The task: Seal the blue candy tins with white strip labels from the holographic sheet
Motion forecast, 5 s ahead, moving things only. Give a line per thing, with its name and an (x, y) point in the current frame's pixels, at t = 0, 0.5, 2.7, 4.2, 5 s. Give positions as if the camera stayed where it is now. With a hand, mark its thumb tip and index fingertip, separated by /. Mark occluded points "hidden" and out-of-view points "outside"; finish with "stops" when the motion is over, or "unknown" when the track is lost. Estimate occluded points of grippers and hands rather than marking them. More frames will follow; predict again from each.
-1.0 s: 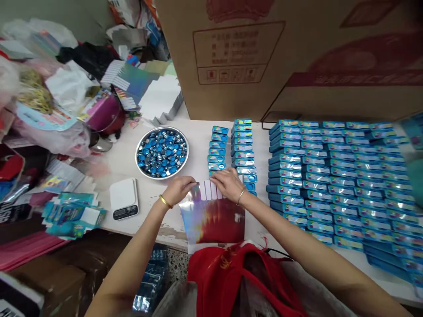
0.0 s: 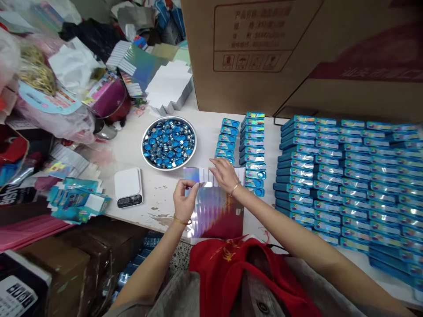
holographic label sheet: (215, 205) (216, 193) (221, 194) (404, 250) (344, 202)
white strip label: (201, 185) (253, 176) hidden hidden hidden
left hand: (197, 184)/(194, 186) (244, 174)/(240, 177) unknown
right hand: (211, 168)/(209, 162) (260, 176)/(258, 183) (228, 195)/(223, 181) (412, 191)/(392, 196) (325, 149)/(323, 156)

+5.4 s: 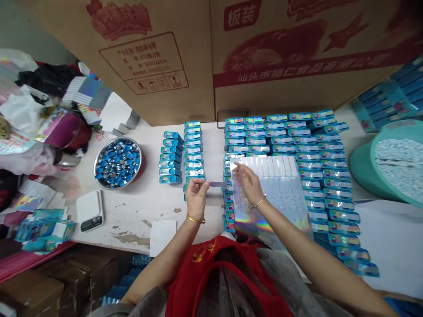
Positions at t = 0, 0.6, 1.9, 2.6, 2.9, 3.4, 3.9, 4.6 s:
white strip label: (215, 184) (197, 191) hidden hidden hidden hidden hidden hidden
left hand: (209, 182)/(205, 184) (190, 190)/(189, 192) (239, 158)/(239, 158) (240, 165)/(238, 160) (236, 159)/(236, 157) (238, 160)/(237, 158) (240, 157)/(240, 157) (219, 184)/(213, 186)
right hand: (238, 169)/(233, 164) (203, 189)/(206, 195) (244, 156)/(244, 155) (244, 156)/(244, 156) (241, 159)/(240, 158) (242, 156)/(242, 158) (243, 154)/(244, 159) (244, 161)/(240, 155)

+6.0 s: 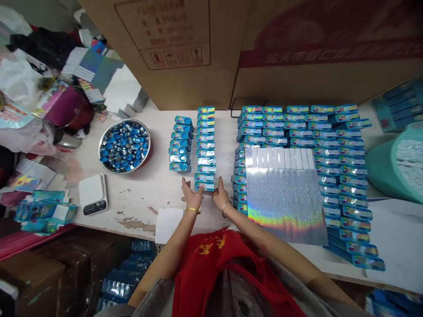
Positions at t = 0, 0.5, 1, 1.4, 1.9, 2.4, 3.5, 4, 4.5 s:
holographic label sheet: (284, 194) (284, 194) (284, 194) (284, 194) (278, 190) (273, 187) (270, 185) stops
white strip label: hidden hidden hidden hidden hidden hidden (231, 151) (194, 139) (181, 120)
long row of blue candy tins: (206, 148) (202, 154) (210, 153) (223, 149) (221, 146) stops
left hand: (202, 186)/(183, 179) (205, 192)/(209, 167) (215, 189)/(218, 167) (229, 189)/(231, 163) (246, 152)/(246, 150) (245, 148)/(245, 148) (231, 152)/(228, 154) (188, 134)/(183, 138) (177, 120)/(175, 120)
right hand: (214, 189)/(221, 177) (198, 127)/(201, 114) (200, 124)/(202, 111) (218, 120)/(221, 106) (257, 152)/(253, 146) (249, 145)/(250, 152) (242, 140)/(240, 142) (200, 134)/(202, 144) (188, 118)/(190, 126)

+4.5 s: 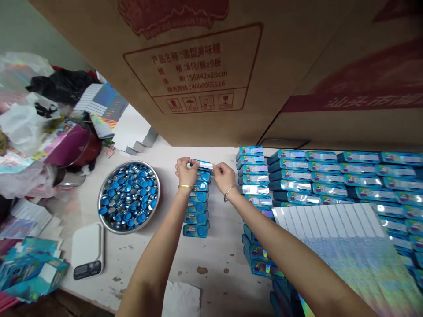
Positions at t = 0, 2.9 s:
white tissue: (182, 299) outside
left hand: (198, 163)/(196, 164) outside/(199, 314)
right hand: (214, 164)/(216, 174) outside

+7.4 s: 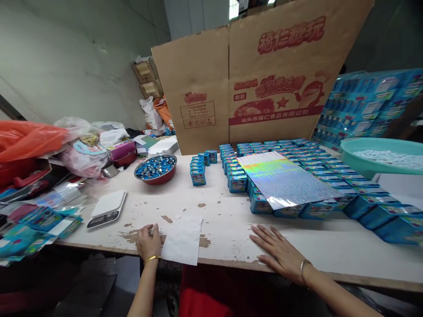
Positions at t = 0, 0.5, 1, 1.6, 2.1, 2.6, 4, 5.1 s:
white tissue: (182, 240) (182, 240) (182, 240) (182, 240) (182, 240) (182, 240) (182, 240) (184, 231)
left hand: (155, 225)/(154, 226) (157, 227)/(154, 227) (156, 228)/(154, 228) (157, 229)/(155, 229) (157, 228)/(155, 228) (157, 228)/(156, 229) (158, 228)/(156, 228) (176, 232)/(177, 225)

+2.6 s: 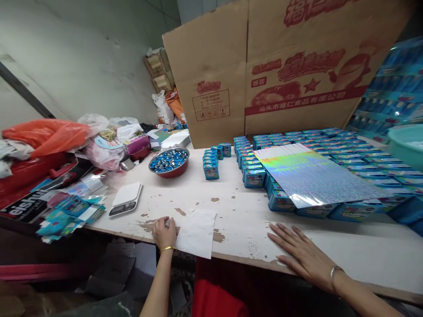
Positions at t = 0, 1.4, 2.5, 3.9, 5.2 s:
white tissue: (196, 232) (196, 232) (197, 223) hidden hidden
left hand: (171, 219)/(169, 219) (171, 218)/(169, 218) (188, 224)/(190, 217) unknown

